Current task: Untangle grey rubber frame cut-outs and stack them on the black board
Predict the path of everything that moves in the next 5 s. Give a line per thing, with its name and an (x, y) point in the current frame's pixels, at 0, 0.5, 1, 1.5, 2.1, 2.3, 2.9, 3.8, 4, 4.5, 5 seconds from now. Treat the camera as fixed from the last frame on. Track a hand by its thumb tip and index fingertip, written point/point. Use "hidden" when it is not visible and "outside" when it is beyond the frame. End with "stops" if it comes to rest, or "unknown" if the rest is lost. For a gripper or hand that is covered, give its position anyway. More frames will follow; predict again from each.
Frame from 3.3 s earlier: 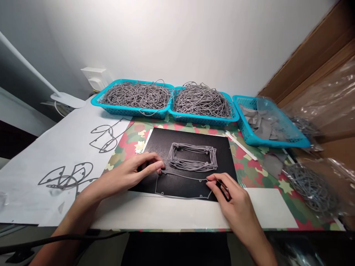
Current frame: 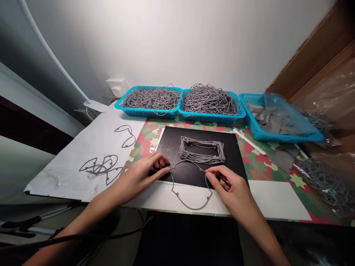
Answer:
grey rubber frame cut-out: (191, 185) (192, 185) (195, 177) (195, 175) (194, 176) (195, 175) (201, 147) hidden hidden hidden hidden
grey rubber frame cut-out: (125, 136) (125, 136) (125, 136) (125, 136) (125, 136) (125, 136) (125, 136) (152, 153) (164, 160) (164, 171) (163, 170)
small metal snips: (224, 182) (219, 178) (232, 171) (230, 175) (226, 175) (229, 177) (231, 145) (243, 146) (224, 167) (210, 185) (204, 191)
left hand: (171, 170)/(168, 168) (170, 166)/(165, 171) (175, 170)/(168, 175) (179, 161)/(172, 163) (175, 163)/(172, 167) (176, 162)/(175, 165) (187, 134)/(181, 137) unknown
right hand: (206, 173)/(205, 176) (215, 175)/(211, 177) (220, 165)/(220, 167) (219, 168)/(221, 172) (225, 174)/(219, 175) (222, 173)/(218, 171) (219, 139)/(219, 140) (231, 139)/(230, 142) (203, 158)/(201, 150) (193, 177)/(192, 187) (192, 186)/(190, 192)

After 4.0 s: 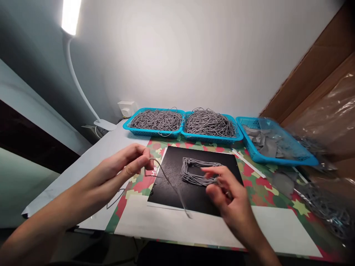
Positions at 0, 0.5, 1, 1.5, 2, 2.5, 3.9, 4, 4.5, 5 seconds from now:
grey rubber frame cut-out: (169, 185) (167, 194) (166, 193) (164, 195) (162, 199) (185, 205) (189, 198) (190, 198) (191, 202) (195, 199)
small metal snips: (226, 193) (213, 211) (207, 218) (208, 218) (213, 217) (202, 223) (222, 226) (222, 225) (221, 218) (227, 198)
left hand: (146, 159)/(146, 169) (171, 169)/(168, 174) (172, 171)/(171, 168) (169, 171)/(169, 173) (175, 187)/(175, 187) (186, 182)/(180, 194) (165, 198)/(170, 198) (164, 195)/(168, 198) (169, 193)/(171, 191) (174, 180)/(173, 181)
right hand: (206, 183)/(203, 174) (196, 202)/(195, 212) (195, 212)/(193, 219) (197, 213)/(194, 221) (198, 210)/(195, 216) (176, 224)/(180, 206) (211, 219)/(211, 225) (211, 218)/(212, 226) (215, 215)/(212, 223) (214, 192)/(215, 198)

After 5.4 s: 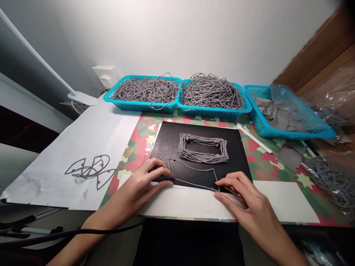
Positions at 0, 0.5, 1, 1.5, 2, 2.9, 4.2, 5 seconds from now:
small metal snips: (234, 192) (235, 195) (236, 180) (231, 177) (235, 179) (236, 176) (236, 177) (237, 180)
left hand: (166, 180)/(170, 181) (165, 179)/(164, 182) (170, 163)/(171, 168) (172, 166)/(172, 165) (172, 165)/(173, 169) (175, 166)/(173, 170) (175, 168)/(174, 168) (172, 162)/(172, 171)
right hand: (218, 191)/(218, 188) (226, 189)/(221, 193) (220, 173)/(219, 177) (217, 173)/(217, 180) (217, 174)/(216, 176) (221, 170)/(223, 179) (218, 175)/(218, 175) (221, 173)/(221, 179)

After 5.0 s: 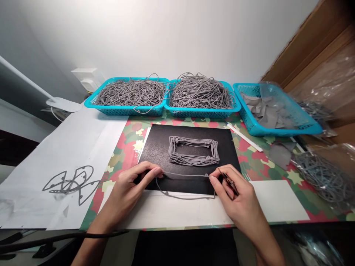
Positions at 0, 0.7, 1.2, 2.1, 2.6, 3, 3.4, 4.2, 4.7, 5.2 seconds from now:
small metal snips: (229, 183) (230, 183) (230, 183) (226, 181) (228, 181) (228, 180) (228, 180) (228, 180) (241, 183) (234, 195)
left hand: (160, 169)/(162, 177) (165, 174)/(165, 177) (163, 172)/(163, 177) (160, 169)/(161, 180) (158, 169)/(155, 183) (161, 176)/(159, 184) (160, 173)/(159, 189) (165, 172)/(164, 178) (161, 174)/(161, 176) (153, 194)/(166, 192)
right hand: (212, 177)/(212, 183) (213, 175)/(214, 183) (214, 174)/(214, 182) (207, 179)/(209, 184) (209, 178)/(208, 177) (214, 174)/(213, 179) (216, 173)/(216, 181) (213, 172)/(213, 179) (226, 173)/(222, 176) (214, 195)/(221, 194)

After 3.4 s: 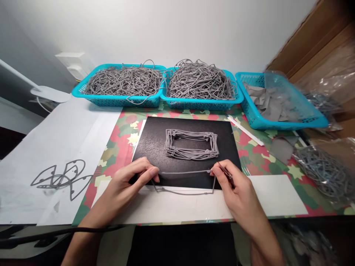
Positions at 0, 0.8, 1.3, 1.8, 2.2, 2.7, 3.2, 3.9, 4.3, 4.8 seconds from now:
small metal snips: (227, 176) (227, 175) (240, 179) (233, 190) (227, 195) (229, 196) (228, 198) (231, 201) (231, 196) (224, 172)
left hand: (155, 168)/(154, 184) (160, 167)/(159, 174) (156, 169)/(157, 171) (149, 189)/(162, 187) (150, 185)/(157, 186) (148, 182)/(155, 184) (146, 178)/(152, 186) (155, 181)/(164, 173) (154, 174)/(156, 175) (154, 171)/(157, 171)
right hand: (215, 168)/(214, 177) (212, 168)/(211, 174) (225, 169)/(221, 172) (212, 191)/(220, 189) (210, 193)/(209, 190) (210, 191)/(210, 190) (215, 189)/(215, 194) (215, 192)/(213, 195) (213, 193)/(215, 189) (205, 170)/(212, 167)

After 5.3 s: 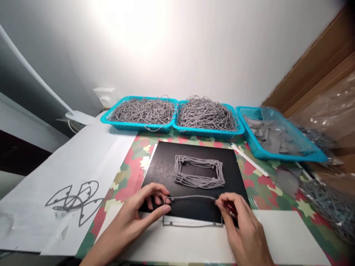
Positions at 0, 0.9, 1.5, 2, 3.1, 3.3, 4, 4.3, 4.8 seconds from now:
grey rubber frame cut-out: (193, 211) (192, 209) (193, 211) (193, 210) (200, 169) (198, 168) hidden hidden hidden
small metal snips: (231, 210) (234, 209) (237, 214) (242, 210) (238, 170) (234, 168) (269, 180) (275, 191) (279, 193)
left hand: (168, 201)/(167, 196) (166, 192)/(167, 193) (160, 185)/(168, 192) (157, 184)/(167, 189) (182, 158)/(179, 162) (182, 155)/(179, 158) (180, 161)/(174, 166) (177, 160)/(174, 164) (180, 159)/(173, 164)
right hand: (220, 202)/(218, 203) (217, 200)/(214, 196) (220, 200)/(215, 198) (229, 194)/(218, 195) (221, 161)/(218, 164) (220, 159)/(215, 162) (263, 177)/(258, 174) (264, 184)/(266, 175) (287, 180)/(290, 186)

